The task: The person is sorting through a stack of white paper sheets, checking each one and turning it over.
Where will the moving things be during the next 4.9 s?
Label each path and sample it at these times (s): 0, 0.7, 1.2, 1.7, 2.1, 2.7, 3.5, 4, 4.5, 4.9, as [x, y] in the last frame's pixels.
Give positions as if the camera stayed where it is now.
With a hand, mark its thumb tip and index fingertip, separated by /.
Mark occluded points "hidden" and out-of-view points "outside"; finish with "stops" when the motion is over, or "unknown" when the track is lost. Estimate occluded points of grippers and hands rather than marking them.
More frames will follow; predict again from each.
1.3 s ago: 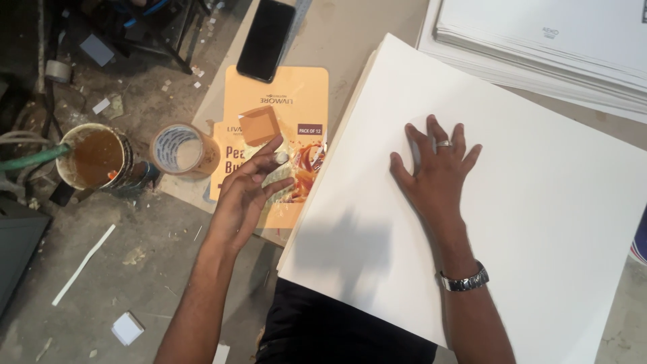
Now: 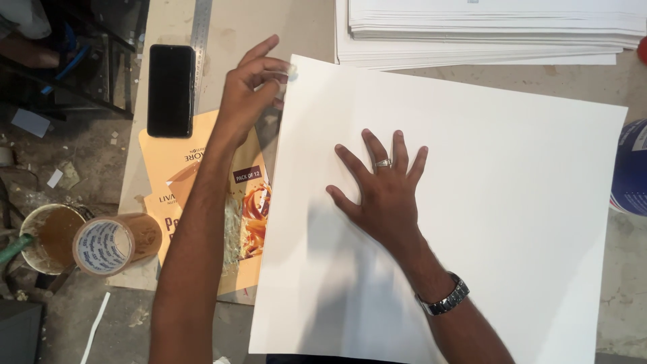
large white paper sheet: [440, 222] [442, 224] [441, 225] [443, 232] [438, 239] [436, 257] [432, 263] [434, 250] [441, 237] [444, 233]
left hand: [279, 89]/[290, 73] [274, 101]/[288, 92] [279, 80]/[292, 65] [271, 149]/[285, 138] [255, 253]/[267, 247] [240, 363]/outside [228, 346]/[246, 331] [245, 230]/[254, 214] [278, 82]/[295, 56] [276, 90]/[291, 76]
right hand: [330, 190]/[340, 150] [329, 193]/[340, 152] [330, 194]/[340, 154] [330, 193]/[341, 154] [331, 194]/[343, 158] [333, 201]/[347, 166] [330, 204]/[344, 168] [326, 198]/[342, 158] stops

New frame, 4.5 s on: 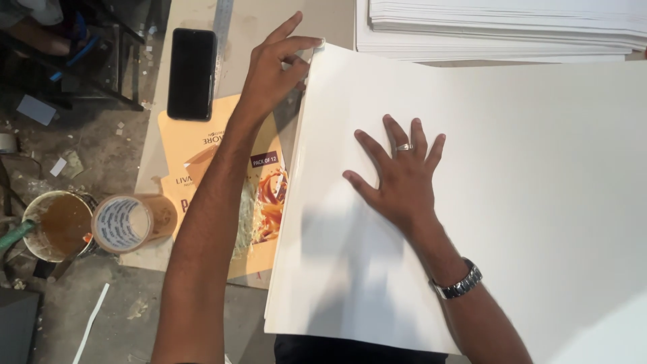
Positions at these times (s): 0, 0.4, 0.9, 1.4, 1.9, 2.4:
large white paper sheet: [460, 207] [463, 203] [463, 204] [463, 209] [465, 220] [453, 231]
left hand: [302, 66]/[319, 41] [299, 75]/[314, 61] [298, 64]/[313, 47] [284, 177]/[296, 172] [268, 306]/[275, 301] [265, 323]/[276, 317]

